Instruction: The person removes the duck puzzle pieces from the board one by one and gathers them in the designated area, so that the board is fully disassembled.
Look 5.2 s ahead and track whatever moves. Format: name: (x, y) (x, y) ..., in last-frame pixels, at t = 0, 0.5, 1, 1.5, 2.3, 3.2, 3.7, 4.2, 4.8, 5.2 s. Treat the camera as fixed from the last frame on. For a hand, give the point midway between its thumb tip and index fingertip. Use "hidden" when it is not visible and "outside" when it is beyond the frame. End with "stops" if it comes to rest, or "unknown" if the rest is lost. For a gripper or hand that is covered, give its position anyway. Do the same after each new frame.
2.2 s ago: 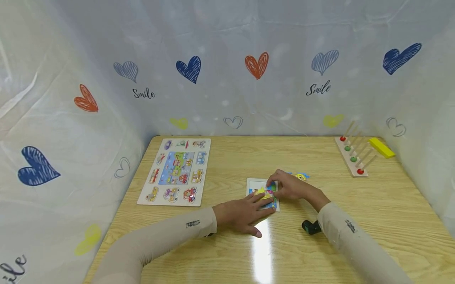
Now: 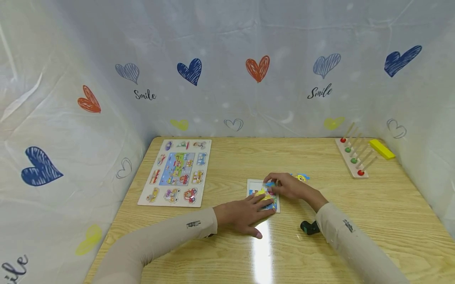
blue corner puzzle piece: (271, 185) (272, 182) (278, 182) (286, 182) (305, 180) (316, 177) stops
right hand: (265, 187) (269, 184) (275, 183) (284, 183) (304, 179) (315, 177) (315, 180) (316, 179) (304, 177) (295, 179)

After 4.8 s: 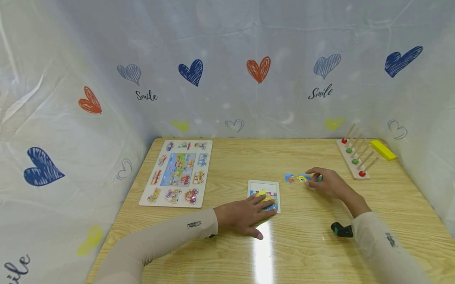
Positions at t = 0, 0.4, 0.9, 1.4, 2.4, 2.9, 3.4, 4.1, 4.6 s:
right hand: (305, 179) (296, 180) (291, 181) (282, 183) (259, 192) (258, 194) stops

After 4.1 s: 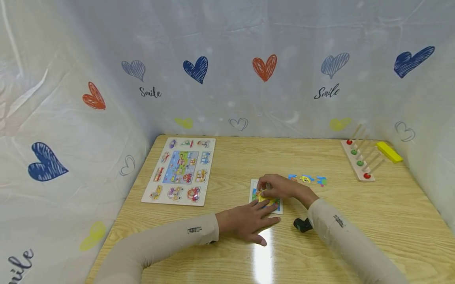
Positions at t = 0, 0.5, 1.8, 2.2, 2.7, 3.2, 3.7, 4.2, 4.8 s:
blue, orange and yellow edge puzzle piece: (257, 192) (257, 191) (273, 182) (277, 183) (281, 186) (288, 189) (293, 190) stops
right hand: (258, 194) (259, 195) (271, 185) (276, 185) (281, 187) (289, 188) (293, 189) (295, 190) (294, 195)

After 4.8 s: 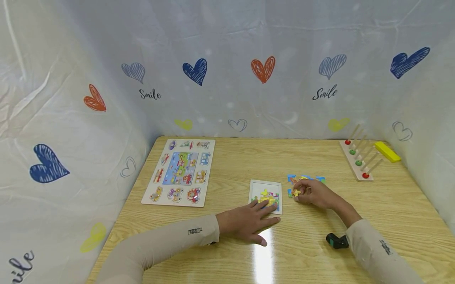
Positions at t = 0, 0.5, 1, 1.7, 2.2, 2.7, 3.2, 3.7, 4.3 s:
right hand: (293, 195) (292, 194) (293, 195) (295, 195) (294, 195) (286, 191) (272, 192) (267, 192) (267, 193)

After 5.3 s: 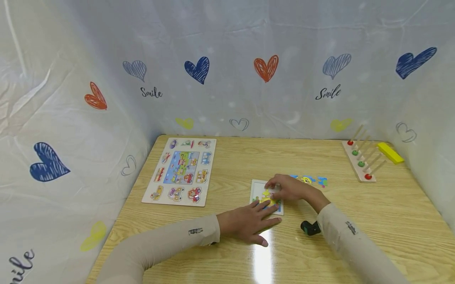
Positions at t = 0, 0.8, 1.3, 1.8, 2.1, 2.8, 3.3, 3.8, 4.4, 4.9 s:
yellow center puzzle piece: (267, 193) (267, 194) (267, 193) (267, 193) (266, 192) (270, 187) (277, 183) (285, 189) (297, 192) (307, 194)
right hand: (267, 194) (268, 195) (268, 194) (266, 193) (264, 194) (268, 189) (273, 184) (281, 187) (293, 187) (305, 189)

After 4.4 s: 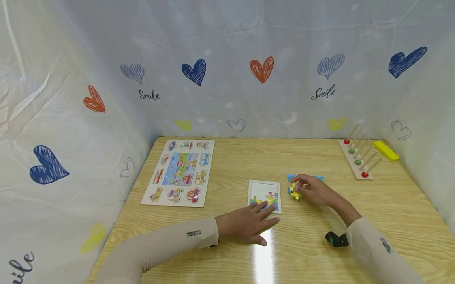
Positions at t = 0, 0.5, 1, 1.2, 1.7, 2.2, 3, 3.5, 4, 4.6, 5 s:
yellow center puzzle piece: (295, 191) (305, 193) (307, 192) (308, 191) (308, 190) (308, 191) (307, 190) (305, 192) hidden hidden hidden
right hand: (291, 186) (303, 188) (305, 190) (305, 193) (305, 192) (307, 196) (306, 195) (302, 190) (281, 195) (275, 199) (274, 200)

